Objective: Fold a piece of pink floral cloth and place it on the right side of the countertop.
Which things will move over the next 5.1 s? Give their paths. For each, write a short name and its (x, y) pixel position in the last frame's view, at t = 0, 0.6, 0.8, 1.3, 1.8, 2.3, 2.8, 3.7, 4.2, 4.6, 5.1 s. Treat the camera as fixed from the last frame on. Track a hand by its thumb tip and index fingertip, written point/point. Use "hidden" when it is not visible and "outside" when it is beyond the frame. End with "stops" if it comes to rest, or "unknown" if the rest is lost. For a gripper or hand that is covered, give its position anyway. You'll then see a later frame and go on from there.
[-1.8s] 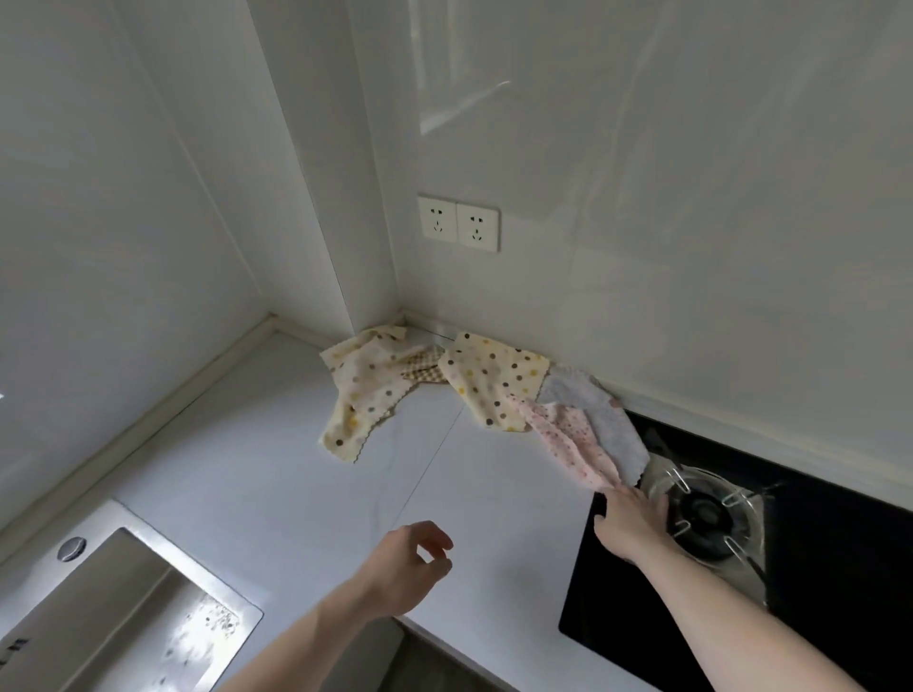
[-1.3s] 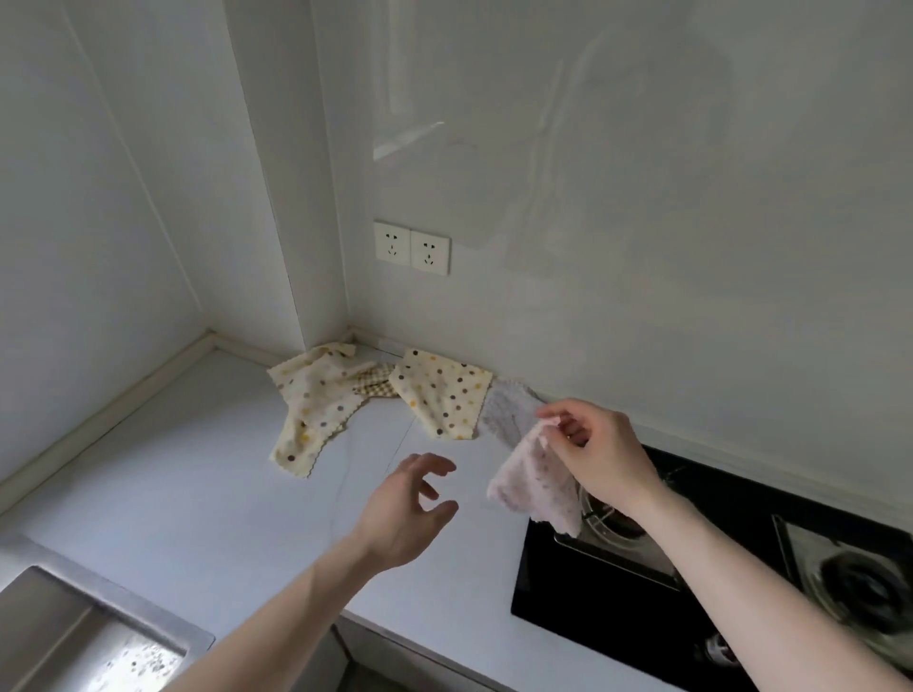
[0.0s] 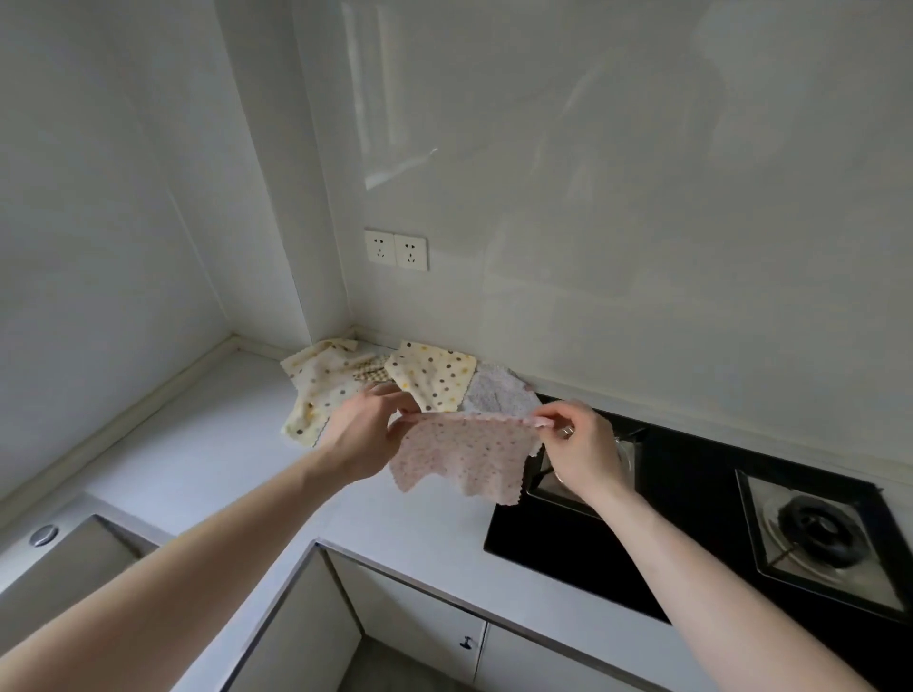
pink floral cloth: (465, 452) (454, 509) (458, 515) (458, 525) (457, 526) (447, 555) (434, 598) (448, 551) (446, 546) (461, 550) (458, 548)
left hand: (417, 413)/(416, 411) (427, 512)/(425, 511) (427, 524)/(432, 514) (429, 528)/(438, 510) (420, 530)/(426, 513) (406, 568)/(406, 553) (389, 597)/(376, 607) (399, 522)/(393, 514) (406, 524)/(399, 499) stops
right hand: (541, 426)/(531, 424) (512, 532)/(504, 534) (499, 535)/(494, 535) (500, 540)/(497, 545) (507, 540)/(504, 541) (511, 580)/(501, 582) (505, 607)/(498, 616) (499, 522)/(512, 513) (494, 537)/(509, 525) (509, 542)/(512, 543) (492, 522)/(507, 497)

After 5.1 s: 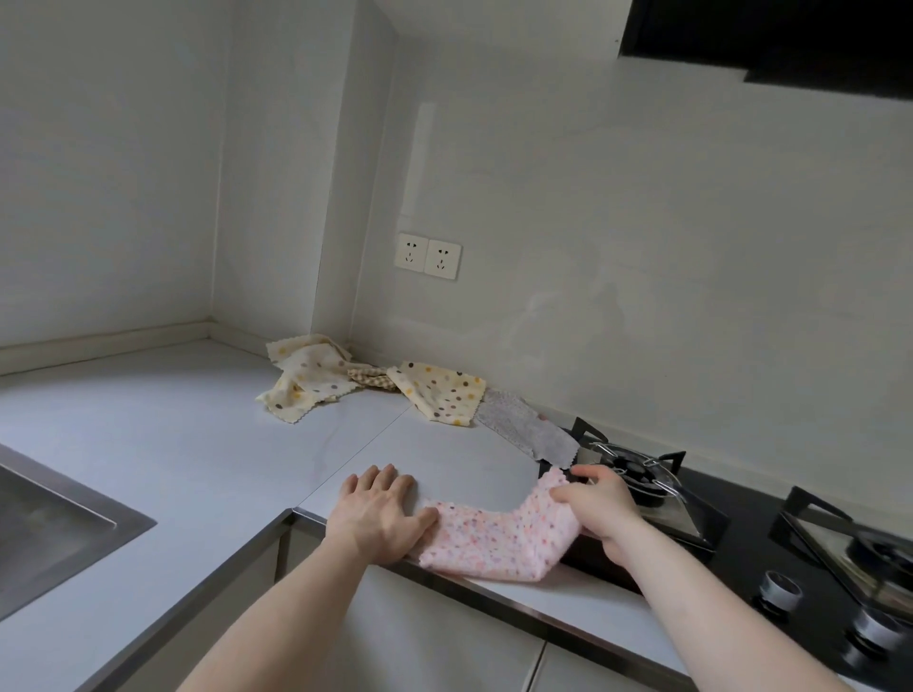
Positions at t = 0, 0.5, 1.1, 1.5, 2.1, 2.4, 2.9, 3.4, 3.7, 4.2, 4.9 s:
pink floral cloth: (499, 539) (461, 542) (458, 537) (455, 536) (465, 532) (464, 531) (465, 525) (466, 510) (465, 509) (463, 512) (461, 515)
left hand: (435, 502)/(413, 477) (426, 499)/(412, 484) (434, 488)/(413, 480) (443, 508)/(413, 479) (437, 502)/(428, 503) (431, 506)/(436, 490) (433, 487)/(437, 496) (430, 493)/(441, 495) (428, 497)/(437, 499) (434, 493)/(424, 508) (432, 501)/(419, 508)
right hand: (551, 495)/(565, 470) (461, 496)/(472, 463) (494, 499)/(503, 496) (489, 512)/(496, 514) (495, 500)/(503, 511) (498, 506)/(502, 504) (516, 519)/(494, 508) (511, 516)/(498, 510) (508, 514)/(500, 515) (499, 513)/(499, 528) (488, 507)/(503, 515)

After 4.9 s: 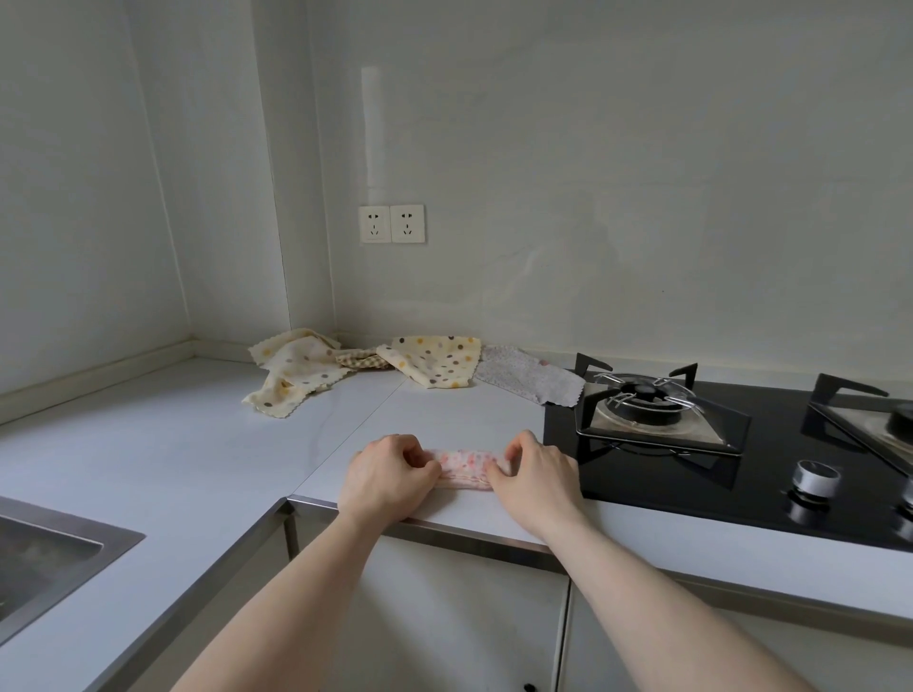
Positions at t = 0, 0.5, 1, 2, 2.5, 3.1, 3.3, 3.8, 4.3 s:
pink floral cloth: (462, 469) (467, 466) (461, 471) (624, 337) outside outside outside outside outside
left hand: (428, 461)/(417, 471) (438, 456)/(431, 441) (421, 457)/(423, 452) (570, 280)/(566, 282) outside outside outside outside outside
right hand: (488, 456)/(507, 461) (491, 459)/(503, 459) (490, 465)/(491, 453) (704, 302)/(707, 309) outside outside outside outside outside

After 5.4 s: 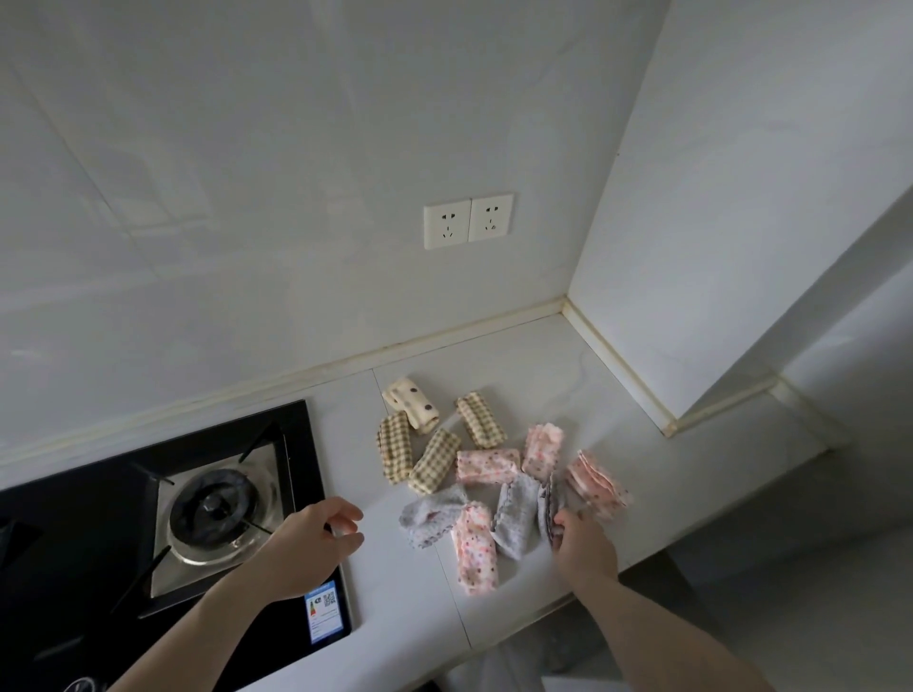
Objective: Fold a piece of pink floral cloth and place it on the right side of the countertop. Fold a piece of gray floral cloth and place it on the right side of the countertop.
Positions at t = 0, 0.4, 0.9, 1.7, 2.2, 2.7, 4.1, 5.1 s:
left hand: (354, 536)/(361, 523) (360, 540)/(367, 527) (358, 549)/(365, 537) outside/(178, 669) outside outside outside unknown
right hand: (560, 536)/(554, 527) (549, 496)/(573, 468) (552, 515)/(562, 487) (400, 568)/(400, 531) outside outside outside outside

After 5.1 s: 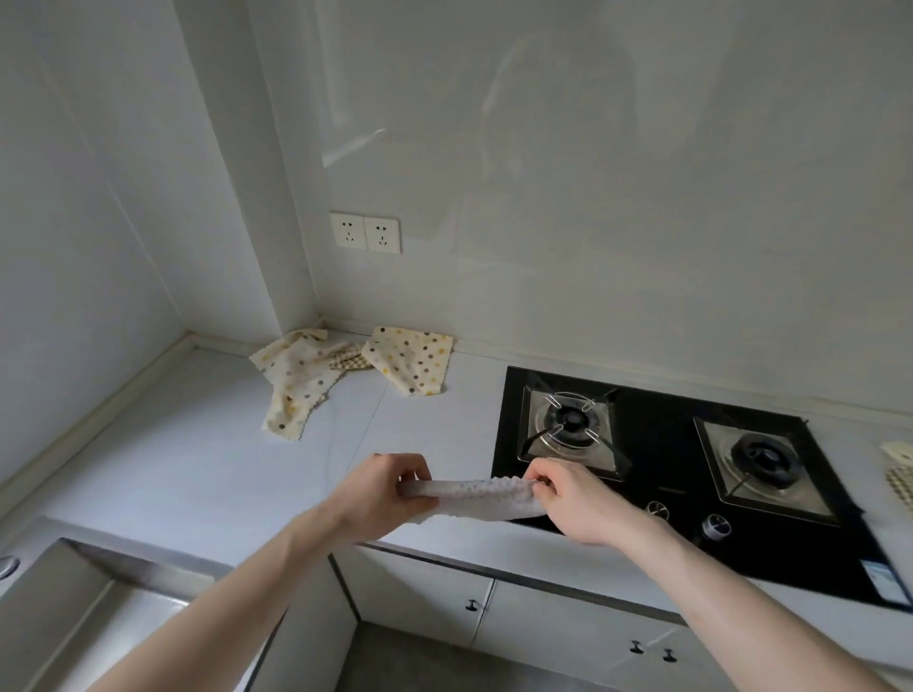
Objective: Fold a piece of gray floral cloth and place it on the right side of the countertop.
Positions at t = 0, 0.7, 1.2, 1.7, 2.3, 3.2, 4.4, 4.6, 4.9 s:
gray floral cloth: (475, 498) (425, 488) (424, 478) (414, 490) (445, 517) (435, 495) (444, 487) (445, 484) (451, 484)
left hand: (433, 496)/(422, 491) (375, 457)/(369, 444) (380, 511)/(380, 509) (379, 566)/(375, 568) (388, 561)/(381, 571) (395, 499)/(388, 496) (408, 503)/(391, 491) (402, 496)/(388, 483) (395, 491)/(387, 499)
right hand: (535, 477)/(525, 485) (512, 426)/(503, 429) (475, 506)/(473, 509) (473, 532)/(469, 535) (504, 538)/(502, 541) (482, 493)/(484, 483) (491, 489)/(494, 495) (494, 488)/(496, 491) (499, 488)/(500, 488)

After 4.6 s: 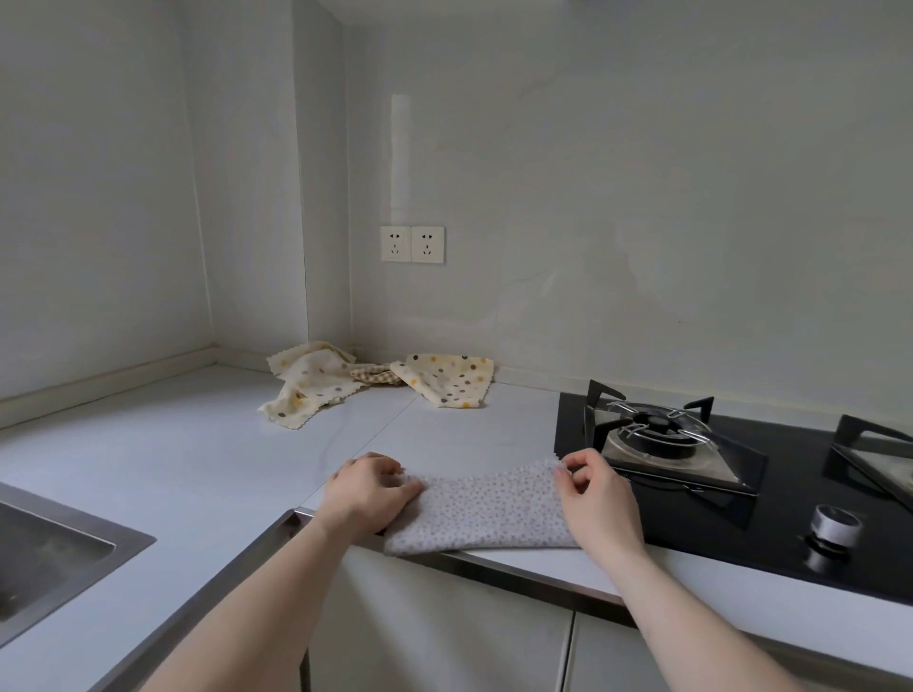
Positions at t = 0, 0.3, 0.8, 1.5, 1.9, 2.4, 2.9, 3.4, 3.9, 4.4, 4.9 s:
gray floral cloth: (482, 512) (488, 514) (504, 509) (463, 510) (449, 511) (459, 512) (456, 509) (460, 499) (453, 502) (457, 497) (459, 488)
left hand: (424, 475)/(405, 470) (414, 467)/(400, 490) (413, 478)/(397, 484) (415, 477)/(396, 481) (413, 464)/(400, 483) (432, 482)/(399, 485) (426, 481)/(417, 472) (433, 480)/(427, 477) (430, 485)/(433, 472) (435, 461)/(438, 465) (427, 471)/(438, 469)
right hand: (559, 464)/(563, 470) (568, 469)/(568, 467) (574, 455)/(582, 450) (450, 449)/(450, 432) (465, 472)/(459, 469) (490, 460)/(489, 471) (481, 477)/(487, 464) (486, 476)/(491, 444) (484, 480)/(487, 474) (500, 470)/(485, 464) (506, 480)/(492, 480)

